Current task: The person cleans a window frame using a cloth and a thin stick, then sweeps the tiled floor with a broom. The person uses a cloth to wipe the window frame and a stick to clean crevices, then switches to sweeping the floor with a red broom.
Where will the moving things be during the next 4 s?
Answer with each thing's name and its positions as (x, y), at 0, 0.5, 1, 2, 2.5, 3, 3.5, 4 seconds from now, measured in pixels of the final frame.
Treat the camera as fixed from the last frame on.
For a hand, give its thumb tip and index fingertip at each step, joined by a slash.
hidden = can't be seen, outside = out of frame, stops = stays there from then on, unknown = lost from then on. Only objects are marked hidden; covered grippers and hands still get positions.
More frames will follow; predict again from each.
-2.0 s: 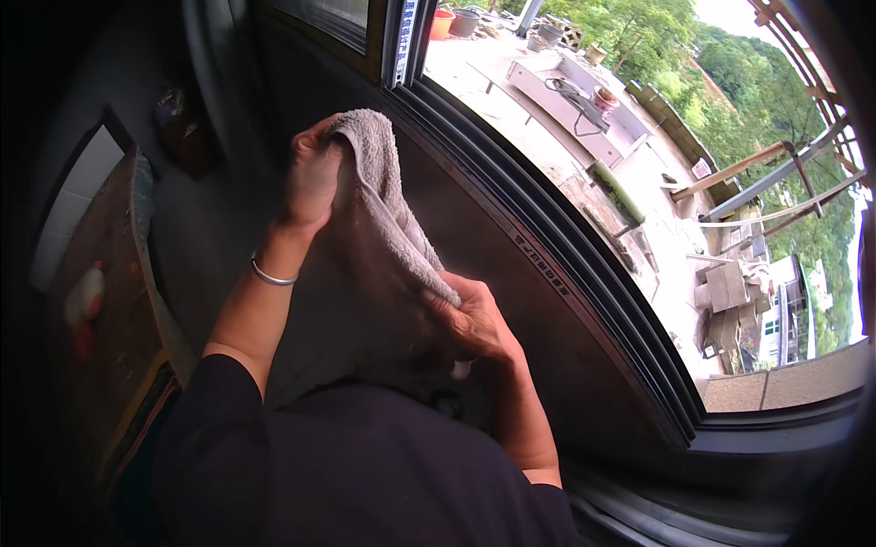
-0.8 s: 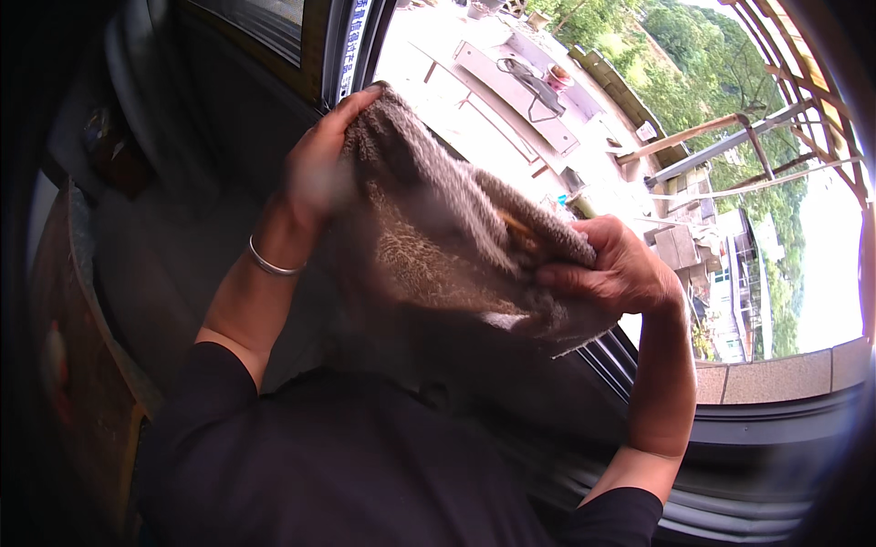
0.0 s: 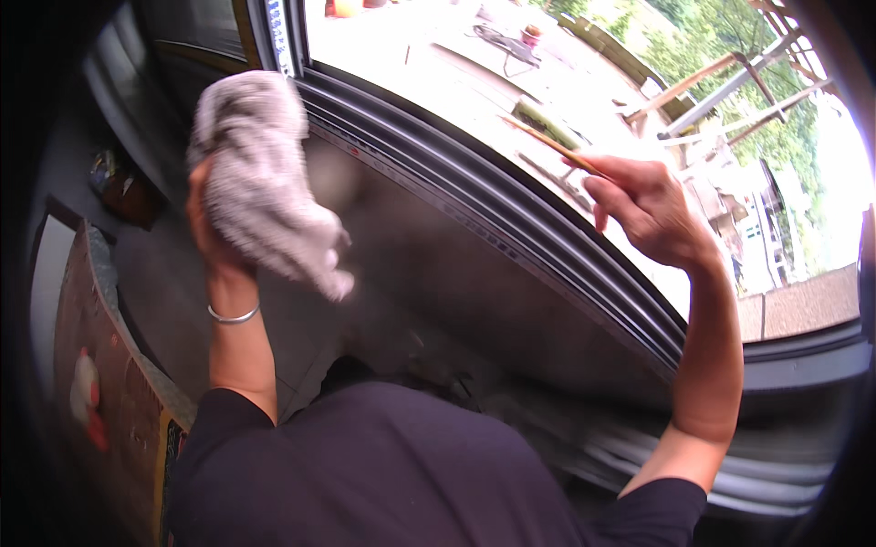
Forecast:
gray cloth: (263, 181) (223, 232) (227, 223) (226, 216) (233, 228) (233, 222) (236, 223) (242, 213)
thin wooden stick: (575, 159) (372, 75) (325, 79) (337, 76) (333, 85) (320, 79) (306, 91) (334, 113)
left hand: (201, 171)/(245, 136) (188, 209)/(218, 191) (200, 202)/(229, 196) (227, 219)/(236, 195) (210, 207)/(231, 206) (211, 197)/(238, 197) (216, 200)/(239, 199) (222, 187)/(248, 187)
right hand: (589, 181)/(572, 159) (404, 87)/(373, 74) (347, 82)/(336, 83) (372, 81)/(344, 74) (355, 91)/(351, 95) (343, 84)/(338, 88) (331, 98)/(323, 92) (308, 102)/(312, 99)

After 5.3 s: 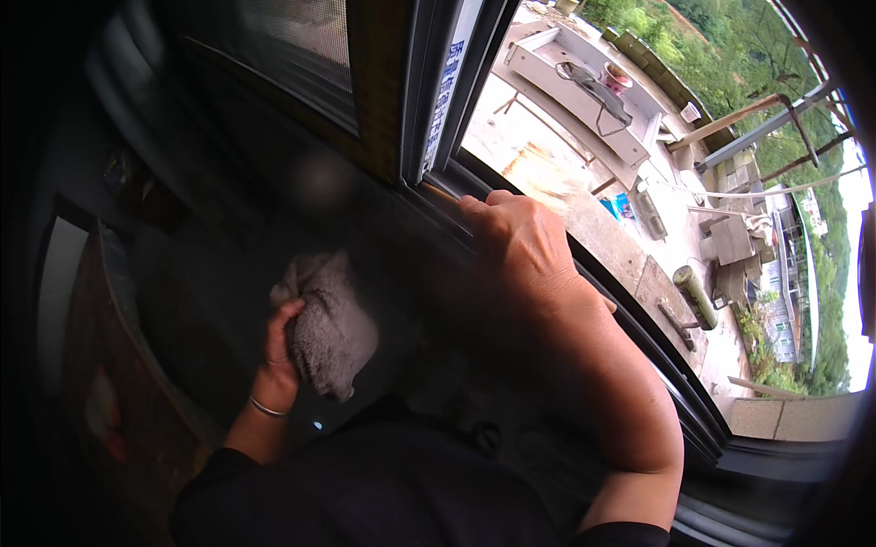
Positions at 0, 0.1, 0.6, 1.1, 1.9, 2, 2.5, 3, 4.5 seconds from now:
gray cloth: (328, 323) (325, 328) (332, 329) (331, 328) (334, 322) (335, 322) (335, 319) (355, 326) (436, 375)
thin wooden stick: (457, 202) (482, 218) (554, 228) (550, 227) (547, 210) (548, 219) (538, 237) (545, 228) (712, 276)
left hand: (294, 300)/(321, 287) (291, 340)/(299, 295) (301, 304)/(328, 289) (304, 303)/(328, 292) (303, 296)/(328, 283) (302, 294)/(329, 282) (301, 293)/(330, 280) (326, 303)/(359, 288) (414, 371)/(431, 313)
right hand: (484, 234)/(479, 221) (514, 248)/(513, 246) (531, 219)/(516, 225) (531, 218)/(509, 209) (515, 199)/(499, 197) (508, 206)/(494, 205) (495, 240)/(489, 238) (555, 244)/(537, 219) (700, 288)/(652, 296)

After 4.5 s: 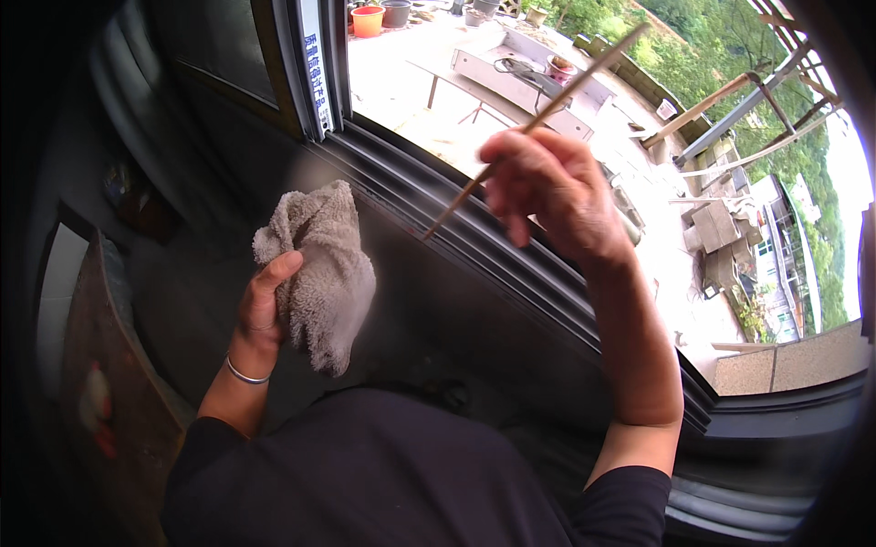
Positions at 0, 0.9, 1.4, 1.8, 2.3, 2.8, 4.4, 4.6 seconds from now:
gray cloth: (323, 273) (349, 262) (356, 245) (358, 250) (354, 256) (357, 252) (359, 244) (364, 242)
thin wooden stick: (534, 126) (487, 136) (427, 139) (437, 134) (440, 144) (407, 165) (407, 130) (443, 121)
left hand: (295, 253)/(326, 226) (335, 252)/(355, 226) (344, 232)/(363, 210) (339, 229)/(360, 214) (339, 236)/(358, 221) (344, 232)/(361, 214) (346, 226)/(371, 215) (349, 225)/(375, 215)
right hand: (512, 133)/(478, 161) (461, 129)/(448, 121) (417, 140)/(395, 130) (426, 129)/(411, 127) (422, 144)/(404, 132) (400, 165)/(385, 148) (392, 127)/(387, 128) (407, 120)/(401, 123)

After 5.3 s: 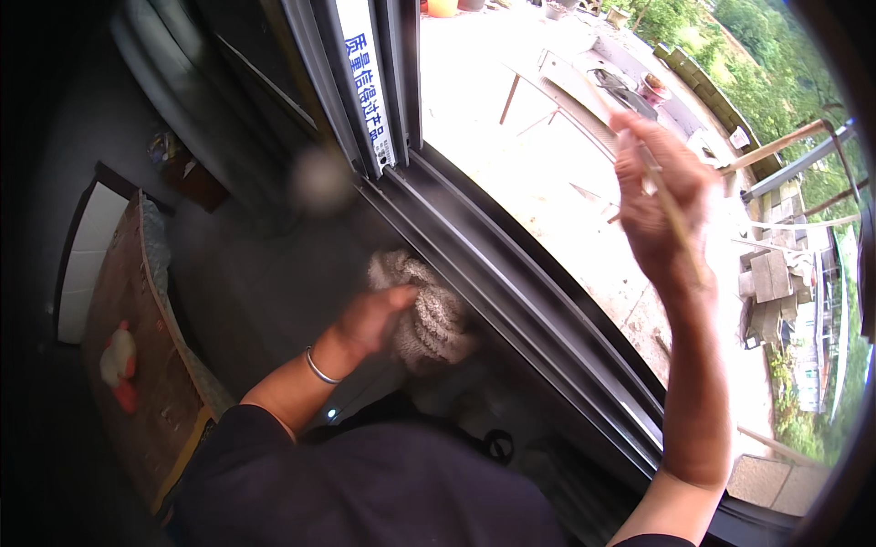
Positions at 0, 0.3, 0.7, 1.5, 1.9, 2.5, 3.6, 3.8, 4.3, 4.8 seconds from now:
gray cloth: (424, 312) (424, 313) (426, 314) (426, 313) (425, 313) (425, 312) (422, 312) (419, 314) (370, 315) (324, 316)
thin wooden stick: (649, 167) (663, 162) (587, 209) (471, 250) (476, 258) (511, 233) (554, 238) (505, 277) (420, 351) (361, 350)
left hand: (407, 291)/(439, 273) (408, 292)/(438, 277) (414, 291)/(447, 272) (413, 291)/(448, 274) (412, 291)/(446, 281) (409, 288)/(454, 281) (419, 292)/(451, 282) (404, 286)/(443, 278) (336, 272)/(378, 265) (287, 288)/(337, 269)
right hand: (632, 138)/(618, 124) (632, 135)/(617, 137) (543, 190)/(529, 190) (464, 251)/(444, 215) (473, 254)/(453, 223) (491, 230)/(471, 212) (533, 234)/(504, 223) (494, 281)/(464, 265) (492, 223)/(465, 203) (472, 183)/(478, 186)

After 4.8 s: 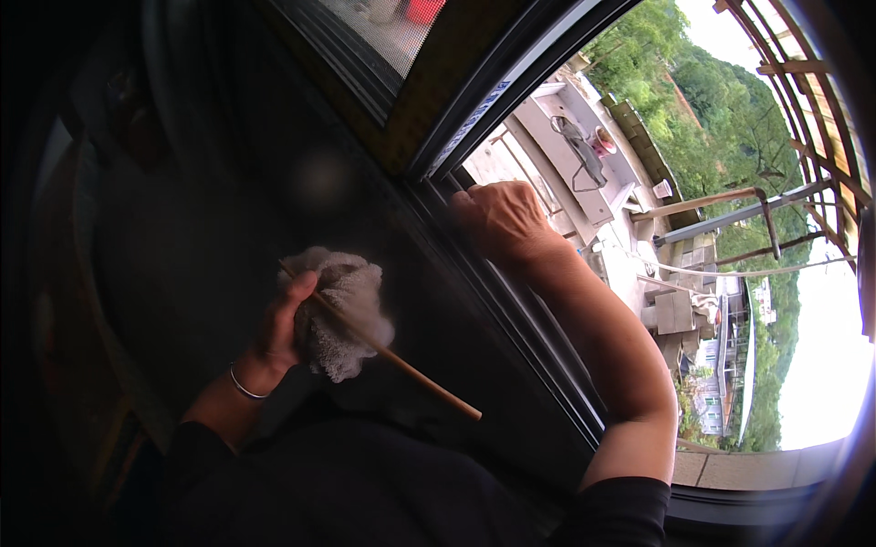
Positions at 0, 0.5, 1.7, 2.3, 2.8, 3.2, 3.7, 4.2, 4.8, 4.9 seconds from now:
gray cloth: (337, 309) (318, 308) (379, 320) (342, 280) (433, 213) (420, 224) (441, 213) (464, 259) (487, 279) (453, 262)
thin wooden stick: (376, 345) (357, 341) (585, 353) (583, 294) (537, 271) (559, 295) (521, 262) (585, 334) (622, 367) (621, 353)
left hand: (303, 277)/(351, 263) (286, 266)/(333, 261) (378, 280)/(401, 256) (332, 250)/(354, 207) (460, 180)/(473, 155) (436, 194)/(445, 175) (475, 192)/(485, 161) (497, 248)/(499, 223) (518, 210)/(526, 197) (488, 185)/(499, 179)
right hand: (478, 206)/(481, 210) (471, 238)/(460, 222) (595, 358)/(575, 337) (600, 284)/(567, 274) (524, 255)/(514, 244) (550, 284)/(540, 280) (509, 249)/(502, 241) (576, 327)/(565, 322) (634, 358)/(607, 346) (630, 348)/(601, 336)

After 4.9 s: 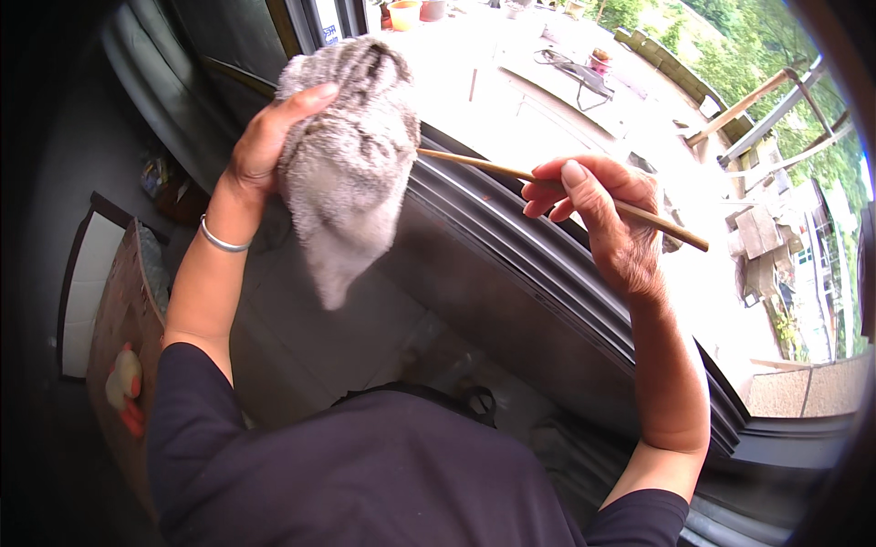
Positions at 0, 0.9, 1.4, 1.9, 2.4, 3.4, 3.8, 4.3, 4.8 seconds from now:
gray cloth: (348, 159) (331, 140) (382, 197) (415, 194) (480, 138) (346, 154) (381, 130) (418, 231) (381, 196)
thin wooden stick: (564, 187) (427, 169) (533, 236) (590, 279) (580, 253) (510, 178) (521, 99) (512, 135) (449, 137)
left hand: (326, 89)/(361, 86) (325, 143)/(335, 122) (353, 216)/(362, 180) (369, 184)/(384, 162) (454, 112)/(511, 71) (321, 216)/(348, 165) (368, 251)/(374, 108) (443, 231)/(460, 199) (385, 199)/(410, 183)
right hand: (561, 170)/(531, 177) (410, 168)/(410, 168) (526, 237)/(507, 229) (582, 270)/(565, 261) (544, 209)/(516, 198) (508, 150)/(461, 124) (588, 129)/(555, 95) (469, 116)/(456, 119) (416, 137)/(399, 129)

